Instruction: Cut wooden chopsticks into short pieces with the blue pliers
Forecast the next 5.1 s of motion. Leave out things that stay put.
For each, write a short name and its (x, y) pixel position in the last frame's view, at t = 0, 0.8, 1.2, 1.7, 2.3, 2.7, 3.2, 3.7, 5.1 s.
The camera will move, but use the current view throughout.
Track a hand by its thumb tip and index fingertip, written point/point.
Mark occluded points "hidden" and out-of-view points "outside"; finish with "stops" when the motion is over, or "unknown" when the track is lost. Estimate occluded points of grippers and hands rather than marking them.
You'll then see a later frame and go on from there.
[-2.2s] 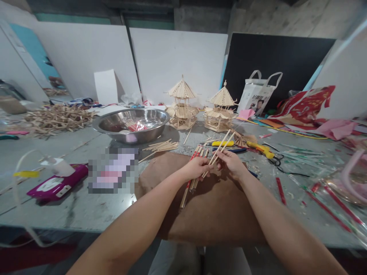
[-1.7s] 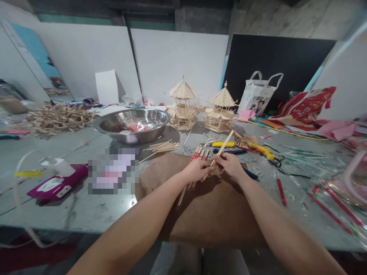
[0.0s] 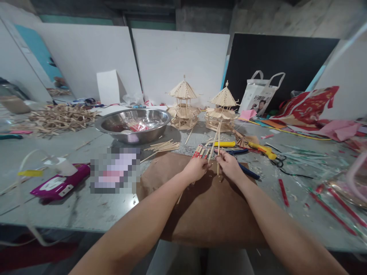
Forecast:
bare wooden chopstick: (214, 144) (210, 140) (206, 139) (203, 143) (209, 146) (215, 145) (210, 148) (211, 149) (202, 153)
bare wooden chopstick: (218, 149) (207, 159) (212, 164) (211, 163) (212, 148) (213, 148) (210, 149) (213, 150) (203, 151)
blue cutting pliers: (239, 162) (239, 162) (228, 155) (236, 161) stops
left hand: (210, 165)/(206, 171) (204, 162)/(201, 166) (204, 158)/(206, 157) (207, 158)/(207, 161) (208, 163)/(210, 165) (209, 167)/(212, 168) (209, 166)/(209, 168) (209, 166)/(210, 168) (205, 167)/(207, 169)
right hand: (215, 157)/(212, 152) (209, 166)/(209, 162) (227, 155)/(226, 152) (214, 168)/(215, 170) (212, 161)/(212, 163) (212, 161)/(211, 162) (210, 162)/(209, 161) (210, 162)/(208, 159) (199, 100)/(191, 102)

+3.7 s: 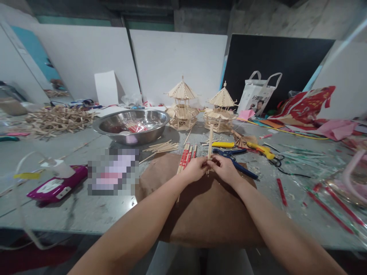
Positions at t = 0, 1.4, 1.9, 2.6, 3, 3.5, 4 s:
bare wooden chopstick: (210, 150) (201, 154) (202, 153) (201, 149) (199, 145) (206, 148) (214, 149)
bare wooden chopstick: (211, 150) (200, 150) (201, 149) (201, 146) (199, 143) (206, 148) (213, 148)
right hand: (209, 162)/(206, 159) (197, 101)/(190, 103) unknown

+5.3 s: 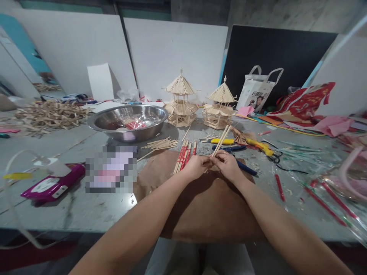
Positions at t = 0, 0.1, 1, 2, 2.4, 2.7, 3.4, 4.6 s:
bare wooden chopstick: (221, 144) (225, 144) (217, 157) (221, 141) (218, 144) (218, 144) (218, 143) (203, 139)
bare wooden chopstick: (218, 144) (222, 143) (207, 173) stops
blue cutting pliers: (236, 160) (236, 160) (236, 160) (236, 160) (236, 160) (236, 160) (236, 160) (227, 154)
left hand: (212, 163)/(210, 169) (209, 159)/(207, 164) (170, 151)/(170, 149) (212, 161)/(215, 148) (211, 163)/(212, 165) (211, 164)/(214, 165) (211, 165)/(212, 167) (208, 155)/(206, 162)
right hand: (212, 158)/(210, 161) (213, 156)/(212, 160) (215, 158)/(218, 165) (215, 155)/(213, 156) (214, 158)/(212, 157) (213, 158)/(212, 156) (213, 157)/(212, 158) (224, 156)/(228, 146)

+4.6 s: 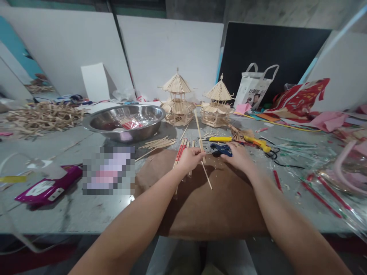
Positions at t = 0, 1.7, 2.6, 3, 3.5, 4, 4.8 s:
bare wooden chopstick: (200, 137) (214, 137) (214, 137) (215, 137) (214, 137) (220, 131) (230, 131)
blue cutting pliers: (224, 151) (230, 141) (215, 149) (214, 148) (214, 149) (222, 141) (226, 147)
short wooden stick piece: (203, 157) (211, 155) hidden hidden hidden (198, 140) (190, 154)
left hand: (206, 153)/(204, 160) (212, 160)/(211, 164) (194, 152)/(195, 154) (193, 154)/(195, 154) (193, 155)/(195, 155) (195, 146)/(195, 147) (224, 176)/(216, 149)
right hand: (222, 154)/(226, 144) (223, 156)/(219, 158) (220, 160)/(218, 144) (219, 160)/(217, 148) (218, 160)/(218, 150) (223, 152)/(224, 152) (223, 141)/(216, 150)

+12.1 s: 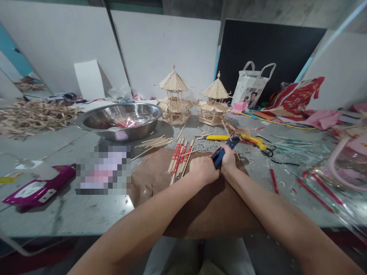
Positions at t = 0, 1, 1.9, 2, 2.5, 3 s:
bare wooden chopstick: (231, 138) (230, 138) (229, 133) (229, 130) (223, 121) (208, 129)
blue cutting pliers: (223, 151) (223, 151) (223, 148) (221, 141) (223, 138) (207, 145)
left hand: (217, 168)/(210, 165) (217, 168)/(210, 164) (218, 163)/(209, 160) (215, 160)/(208, 156) (214, 157)/(213, 151) (194, 141)/(192, 142)
right hand: (222, 144)/(220, 149) (222, 143)/(220, 148) (220, 140)/(216, 145) (213, 144)/(209, 146) (215, 150)/(215, 148) (214, 158)/(211, 150)

